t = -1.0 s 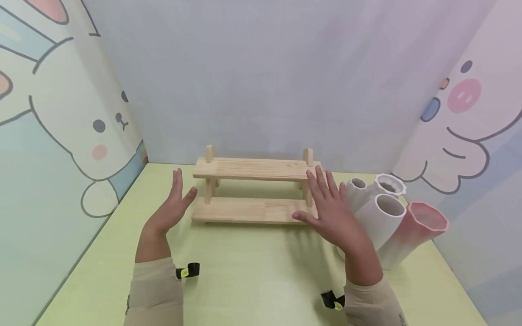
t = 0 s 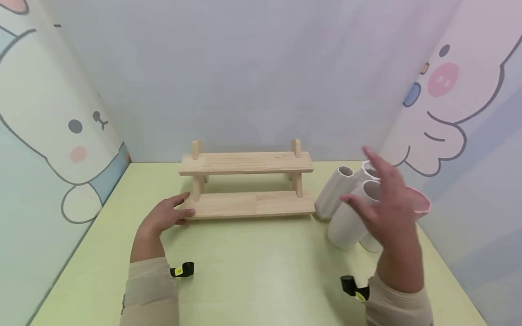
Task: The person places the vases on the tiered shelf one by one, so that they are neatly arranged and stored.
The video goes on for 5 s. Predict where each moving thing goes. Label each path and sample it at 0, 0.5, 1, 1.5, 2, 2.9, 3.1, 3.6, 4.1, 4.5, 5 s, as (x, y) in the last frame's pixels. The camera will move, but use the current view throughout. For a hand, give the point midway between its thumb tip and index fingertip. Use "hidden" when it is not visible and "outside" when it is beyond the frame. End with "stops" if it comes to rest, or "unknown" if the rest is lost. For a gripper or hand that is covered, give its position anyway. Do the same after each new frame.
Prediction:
pink and white gradient vase: (418, 203) (418, 203) (391, 221) (391, 221) (392, 227) (381, 238) (364, 237) (315, 230) (282, 224) (260, 207) (241, 192)
right hand: (359, 176) (429, 180) (415, 194) (414, 195) (418, 202) (407, 210) (390, 208) (331, 204) (290, 197) (263, 181) (241, 162)

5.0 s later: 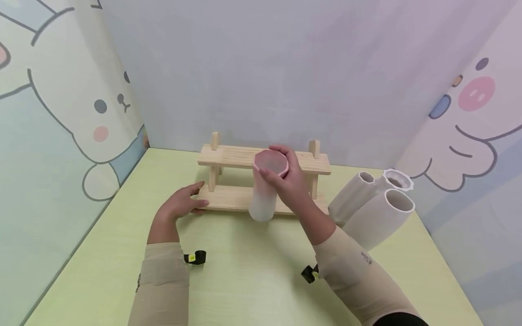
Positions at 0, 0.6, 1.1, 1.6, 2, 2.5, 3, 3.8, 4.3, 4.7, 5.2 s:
pink and white gradient vase: (265, 187) (241, 176) (229, 173) (226, 171) stops
right hand: (265, 158) (235, 145) (222, 139) (219, 138) (219, 137) (219, 137) (220, 136) (267, 143) (288, 169) (293, 183) (325, 188)

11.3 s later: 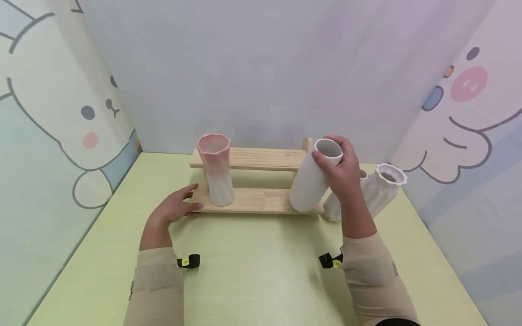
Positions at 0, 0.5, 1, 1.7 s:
smooth wide white vase: (312, 177) (305, 172) stops
right hand: (322, 145) (311, 139) stops

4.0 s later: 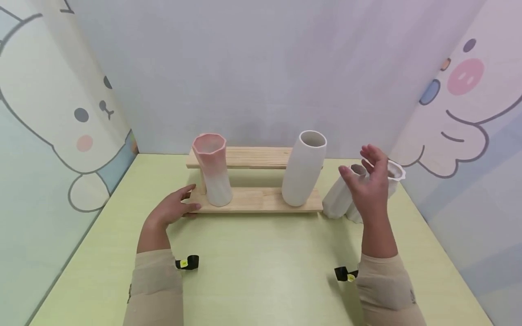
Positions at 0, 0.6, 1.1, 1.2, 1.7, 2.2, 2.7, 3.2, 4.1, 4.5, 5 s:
slim faceted white vase: (338, 197) (338, 197) (335, 195) (335, 195) (335, 195) (335, 195) (346, 196) (343, 199) (313, 204) (276, 181) (255, 152)
right hand: (358, 157) (353, 160) (347, 169) (348, 169) (347, 170) (348, 169) (358, 166) (368, 164) (329, 173) (287, 144) (260, 108)

